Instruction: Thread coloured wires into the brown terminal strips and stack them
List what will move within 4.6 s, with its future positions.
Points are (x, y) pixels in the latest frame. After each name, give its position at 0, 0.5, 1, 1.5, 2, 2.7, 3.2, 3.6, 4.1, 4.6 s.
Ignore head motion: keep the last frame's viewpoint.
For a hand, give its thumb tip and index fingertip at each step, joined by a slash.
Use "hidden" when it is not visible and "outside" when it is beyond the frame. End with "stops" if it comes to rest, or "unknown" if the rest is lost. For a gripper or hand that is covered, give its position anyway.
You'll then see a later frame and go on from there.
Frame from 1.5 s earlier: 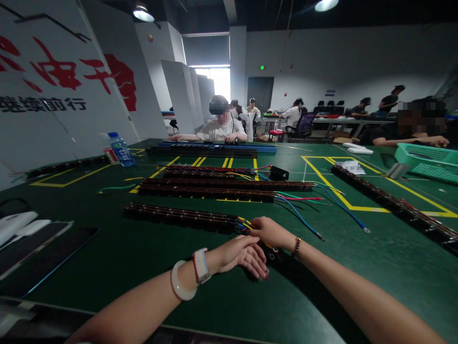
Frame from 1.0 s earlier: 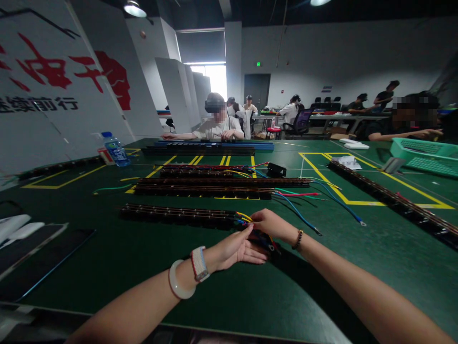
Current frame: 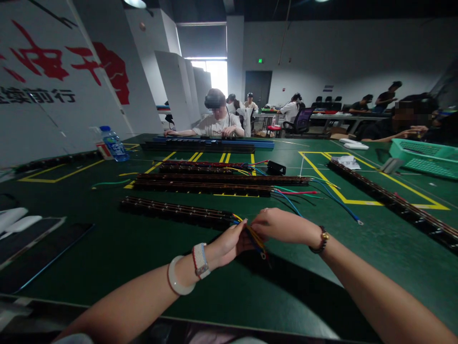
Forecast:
bunch of coloured wires: (249, 234) (248, 232) (250, 235) (250, 235) (253, 240) (253, 241) (248, 240) (232, 240) (251, 236) (248, 239)
yellow wire with red tip: (242, 221) (242, 220) (249, 213) (249, 212) (247, 214) (251, 216) stops
left hand: (248, 222)/(257, 229) (250, 222)/(254, 226) (250, 224)/(255, 231) (250, 224)/(256, 236) (248, 222)/(260, 229) (253, 230)/(260, 236) (252, 227)/(253, 235) (244, 232)/(239, 243) (249, 231)/(253, 228) (250, 228)/(253, 230)
right hand: (255, 227)/(259, 234) (252, 240)/(263, 245) (258, 215)/(266, 222) (257, 212)/(264, 213) (260, 236)/(249, 237) (205, 206)/(209, 208) (259, 213)/(258, 211) (258, 220)/(256, 220) (254, 220)/(251, 200) (258, 212)/(255, 207)

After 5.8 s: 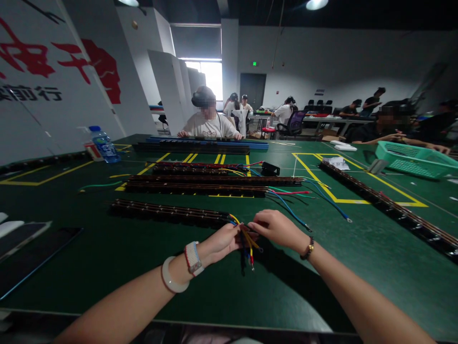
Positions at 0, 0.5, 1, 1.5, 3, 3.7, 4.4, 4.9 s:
bunch of coloured wires: (245, 238) (246, 238) (242, 237) (243, 240) (244, 241) (226, 242) (244, 243) (243, 239)
yellow wire with red tip: (242, 227) (242, 228) (248, 211) (248, 220) (248, 220) (246, 216) (248, 217) (250, 218)
left hand: (245, 225)/(249, 229) (245, 225)/(247, 229) (244, 223)/(252, 236) (244, 224)/(247, 233) (247, 229)/(251, 232) (243, 229)/(234, 242) (246, 234)/(247, 234) (246, 227)/(248, 235)
right hand: (250, 226)/(256, 232) (253, 248)/(247, 247) (259, 209)/(263, 210) (259, 216)/(256, 209) (228, 186)/(226, 194) (251, 220)/(250, 220) (246, 216)/(242, 200) (254, 207)/(252, 196)

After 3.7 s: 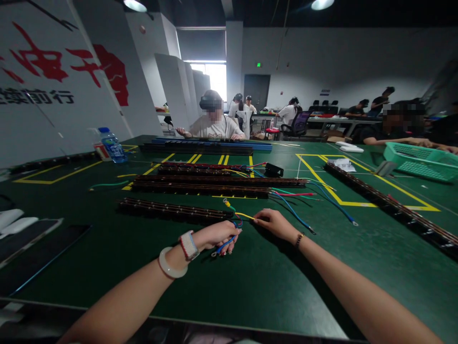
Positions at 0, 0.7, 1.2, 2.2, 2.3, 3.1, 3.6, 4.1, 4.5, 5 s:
bunch of coloured wires: (228, 242) (247, 244) (246, 239) (243, 232) (244, 237) (245, 235) (243, 235) (244, 236) (244, 234) (243, 240)
yellow wire with red tip: (248, 217) (251, 218) (252, 218) (237, 219) (237, 219) (242, 223) (250, 209) (248, 213) (247, 215) hidden
left hand: (246, 230)/(236, 242) (248, 235)/(250, 235) (249, 228)/(250, 236) (248, 223)/(248, 227) (248, 224)/(247, 227) (245, 220)/(248, 226) (243, 221)/(246, 227) (243, 221)/(244, 225) (244, 220)/(248, 224) (240, 218)/(250, 225)
right hand: (254, 221)/(253, 221) (248, 217)/(244, 201) (256, 208)/(255, 197) (246, 236)/(245, 234) (245, 236)/(246, 233) (254, 239)/(249, 240) (265, 208)/(269, 209) (262, 217)/(263, 211) (256, 238)/(247, 233) (250, 222)/(246, 219)

